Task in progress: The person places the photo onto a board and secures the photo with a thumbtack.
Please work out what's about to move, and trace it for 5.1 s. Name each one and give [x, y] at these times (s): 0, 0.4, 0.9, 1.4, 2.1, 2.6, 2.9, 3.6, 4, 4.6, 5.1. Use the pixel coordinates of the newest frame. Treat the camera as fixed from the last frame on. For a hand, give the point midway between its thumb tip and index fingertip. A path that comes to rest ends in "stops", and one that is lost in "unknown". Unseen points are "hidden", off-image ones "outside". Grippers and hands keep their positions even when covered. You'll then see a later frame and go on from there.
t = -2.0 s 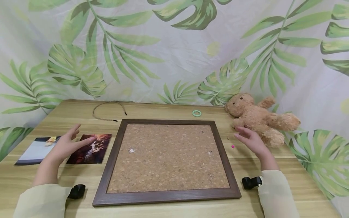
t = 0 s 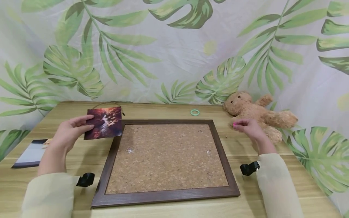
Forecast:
dark red and purple photo: [104, 123] [137, 119] [175, 127] [196, 132] [198, 138] stops
bright pink thumbtack: [234, 125] [234, 115] [223, 116] [218, 116] [207, 118] [197, 126] stops
left hand: [90, 119] [122, 117] [160, 124] [181, 129] [185, 135] stops
right hand: [226, 124] [225, 115] [216, 116] [211, 115] [200, 117] [190, 124] stops

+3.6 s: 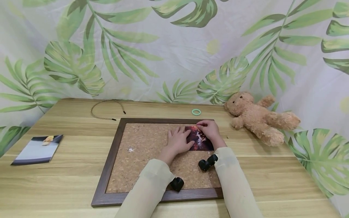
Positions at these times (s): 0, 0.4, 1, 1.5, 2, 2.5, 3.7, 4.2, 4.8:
left hand: [186, 135] [186, 135] [186, 135] [186, 135] [186, 135] [186, 135] [64, 121] [33, 136] [36, 145]
right hand: [191, 125] [190, 125] [190, 127] [191, 125] [190, 126] [197, 120] [222, 132] [220, 135] [220, 137]

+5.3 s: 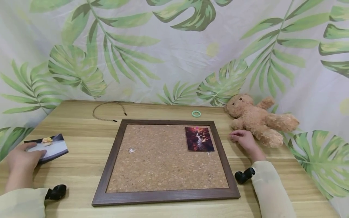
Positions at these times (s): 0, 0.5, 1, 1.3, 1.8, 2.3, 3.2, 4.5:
pale blue photo with yellow figure: [47, 149] [79, 133] [114, 115] [130, 118] [137, 133] [139, 136] stops
pale thumbtack: [231, 136] [236, 124] [221, 114] [208, 113] [180, 118] [156, 127] [150, 133] [151, 135]
right hand: [224, 134] [228, 123] [213, 113] [200, 113] [174, 118] [150, 127] [145, 135] [145, 135]

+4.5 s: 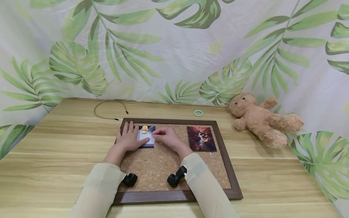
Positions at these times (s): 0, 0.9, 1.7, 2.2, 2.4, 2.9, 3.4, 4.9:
pale thumbtack: [153, 134] [145, 123] [143, 126] stops
right hand: [147, 135] [138, 123] [137, 125] [137, 126] [137, 126] [137, 128] [137, 126] [179, 111]

